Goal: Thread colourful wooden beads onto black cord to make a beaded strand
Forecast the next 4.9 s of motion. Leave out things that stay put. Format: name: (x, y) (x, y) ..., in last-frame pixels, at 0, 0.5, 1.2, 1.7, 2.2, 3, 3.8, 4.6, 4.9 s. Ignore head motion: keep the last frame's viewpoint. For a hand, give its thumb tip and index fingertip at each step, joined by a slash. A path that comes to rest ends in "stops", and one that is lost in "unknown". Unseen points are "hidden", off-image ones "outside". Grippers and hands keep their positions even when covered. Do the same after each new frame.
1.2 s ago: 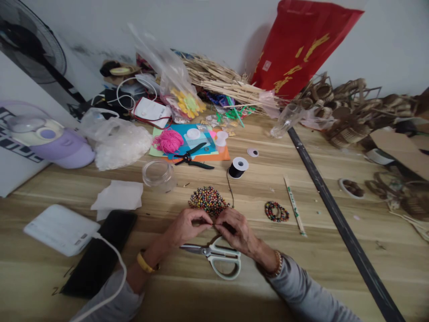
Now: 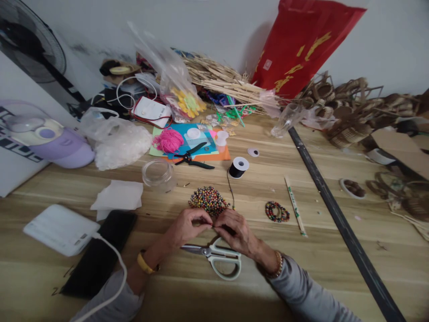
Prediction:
left hand: (211, 227)/(212, 227) (211, 227)/(212, 227) (212, 229)/(211, 229) (214, 226)/(213, 229) (213, 226)/(212, 228) (213, 223)/(212, 227) (214, 227)/(212, 230) (212, 225)/(212, 228) (203, 214)/(203, 218)
right hand: (216, 229)/(216, 231) (217, 228)/(216, 230) (215, 231)/(215, 230) (215, 232)/(215, 231) (215, 233)/(216, 229) (229, 216)/(226, 218) (219, 229)/(217, 222) (218, 227)/(216, 229) (219, 226)/(217, 229)

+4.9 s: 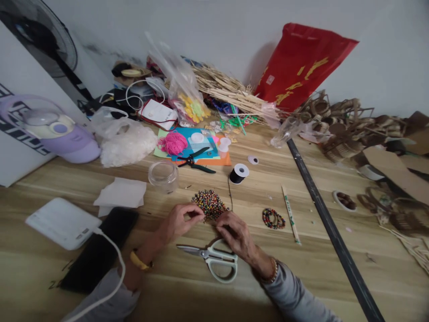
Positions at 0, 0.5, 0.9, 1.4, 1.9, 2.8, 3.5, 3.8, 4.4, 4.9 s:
black cord with threaded beads: (218, 226) (220, 222) (222, 221) (219, 218) (221, 217) (216, 222) (220, 216) (219, 216) (216, 219) (213, 222)
right hand: (219, 228)/(217, 231) (222, 226)/(220, 229) (222, 223)/(221, 227) (220, 217)/(219, 222) (222, 219)/(220, 222) (217, 224)/(214, 226) (220, 216)/(219, 220) (220, 216)/(218, 220) (218, 220)/(217, 223) (216, 224)/(214, 228)

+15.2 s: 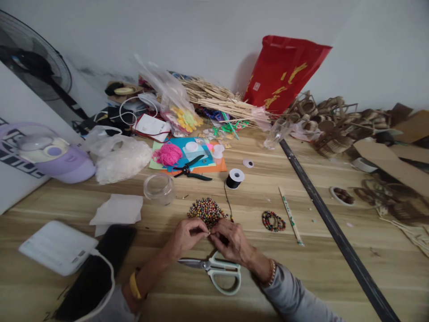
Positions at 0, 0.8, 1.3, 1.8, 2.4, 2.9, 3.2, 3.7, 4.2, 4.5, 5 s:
black cord with threaded beads: (210, 234) (211, 235) (212, 233) (214, 228) (214, 228) (215, 226) (214, 227) (212, 232) stops
left hand: (208, 233)/(207, 237) (208, 232)/(209, 237) (205, 231)/(206, 235) (198, 227)/(202, 230) (198, 229)/(202, 232) (200, 229)/(204, 233) (203, 231)/(206, 232) (204, 232)/(207, 233) stops
right hand: (213, 236)/(212, 239) (212, 236)/(211, 238) (214, 234)/(212, 239) (216, 230)/(214, 234) (216, 230)/(214, 235) (216, 226)/(216, 231) (216, 227)/(216, 232) (214, 233)/(213, 238) stops

